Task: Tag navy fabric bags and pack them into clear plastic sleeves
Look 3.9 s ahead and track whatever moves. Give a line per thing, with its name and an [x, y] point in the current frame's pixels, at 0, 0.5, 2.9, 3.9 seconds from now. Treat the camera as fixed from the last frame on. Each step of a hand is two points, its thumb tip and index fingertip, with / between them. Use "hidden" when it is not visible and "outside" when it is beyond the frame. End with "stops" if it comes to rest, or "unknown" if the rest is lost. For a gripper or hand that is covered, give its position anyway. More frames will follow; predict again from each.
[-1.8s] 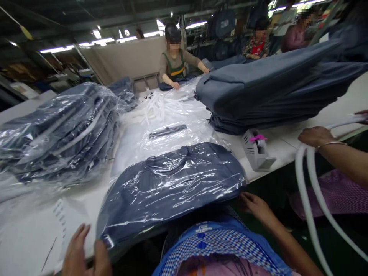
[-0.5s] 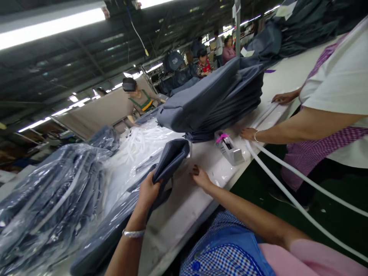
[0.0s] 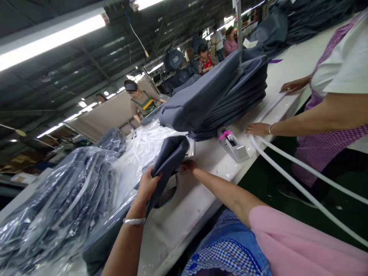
navy fabric bag: [141, 198] [146, 199] [152, 198] [152, 198]
clear plastic sleeve: [141, 199] [150, 200] [153, 203] [160, 206]
left hand: [160, 174]/[161, 167] [169, 183]/[168, 168] [142, 250]/[134, 233] [147, 255]/[127, 244]
right hand: [179, 159]/[179, 160] [189, 177]/[189, 178] [196, 184]/[193, 181] [217, 166]/[216, 156]

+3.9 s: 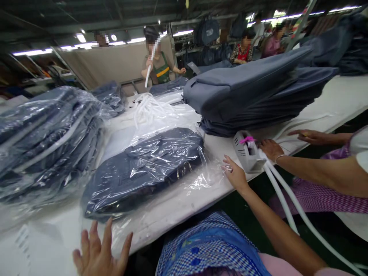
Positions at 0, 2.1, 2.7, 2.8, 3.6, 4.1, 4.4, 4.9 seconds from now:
white foam tube: hidden hidden hidden hidden outside outside outside [150, 247]

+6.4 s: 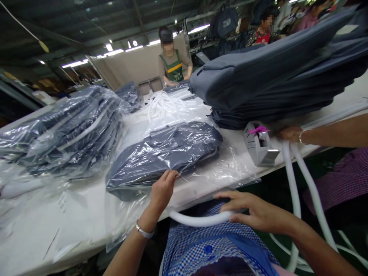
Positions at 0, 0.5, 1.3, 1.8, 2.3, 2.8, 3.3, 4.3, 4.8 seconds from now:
clear plastic sleeve: [169, 169] [179, 166] [177, 166] [174, 169] [176, 163] [167, 165] [165, 169] [187, 161] [186, 163]
white foam tube: [221, 218] [153, 256] [161, 211] [176, 199] [176, 173] [171, 174] [176, 176] hidden hidden
left hand: [176, 176]/[178, 175] [168, 165]/[178, 148] [162, 148]/[163, 144] [158, 149]/[160, 146] [166, 161]/[169, 158] [172, 173]/[173, 174] [174, 183]/[178, 182] [129, 215]/[114, 206] [102, 244]/[105, 234]
right hand: [231, 222]/[221, 216] [171, 250]/[158, 240] [166, 212]/[154, 207] [187, 194]/[178, 191] [177, 172]/[175, 172] [177, 173]/[176, 174] [182, 182]/[176, 177] [182, 160]/[180, 151] [181, 161]/[179, 151]

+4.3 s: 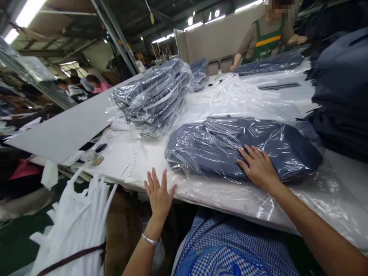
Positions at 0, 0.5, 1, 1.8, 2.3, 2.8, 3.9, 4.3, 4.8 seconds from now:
clear plastic sleeve: [244, 165] [240, 165] [222, 162] [221, 164] [221, 165] [224, 164] [234, 169] [236, 170] [239, 172]
left hand: [174, 183]/[167, 170] [152, 191]/[153, 184] [192, 150]/[192, 138] [189, 157]/[189, 147] [189, 156]/[189, 146] [188, 155]/[189, 147] [210, 169]/[217, 158] [208, 168]/[216, 157] [205, 166]/[215, 158]
right hand: [239, 161]/[239, 149] [238, 161]/[239, 149] [237, 161]/[237, 149] [295, 223]/[283, 221] [280, 214]/[273, 199] [251, 187]/[250, 187] [257, 221]/[252, 215] [255, 234]/[248, 234] [239, 200]/[232, 184]

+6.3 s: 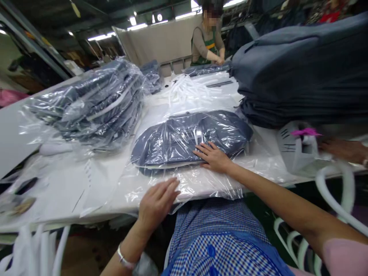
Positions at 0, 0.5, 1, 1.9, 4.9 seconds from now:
navy fabric bag: [192, 140] [192, 140] [192, 140] [192, 140] [179, 143]
clear plastic sleeve: [194, 156] [186, 157] [186, 158] [189, 154] [177, 149]
left hand: [174, 195]/[179, 183] [152, 177]/[155, 166] [151, 180]/[156, 168] [156, 193]/[157, 179] unknown
right hand: [199, 165]/[192, 152] [251, 157]/[251, 142] [249, 191]/[242, 180] [232, 135]/[233, 137] [262, 120]/[256, 125]

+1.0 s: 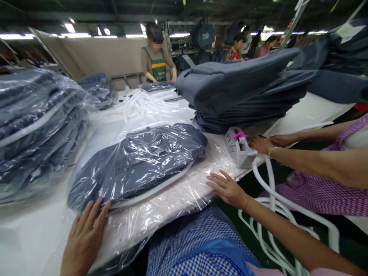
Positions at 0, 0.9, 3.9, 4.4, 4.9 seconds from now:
clear plastic sleeve: [147, 182] [150, 175] [139, 171] [143, 170] [144, 166]
white foam tube: [152, 192] [152, 192] [150, 183] [154, 186] [154, 185]
left hand: [106, 221]/[110, 203] [113, 238]/[113, 218] unknown
right hand: [215, 195]/[207, 187] [192, 145]/[194, 147] [212, 130]/[210, 134] [208, 132]/[209, 139] [205, 139]/[206, 142]

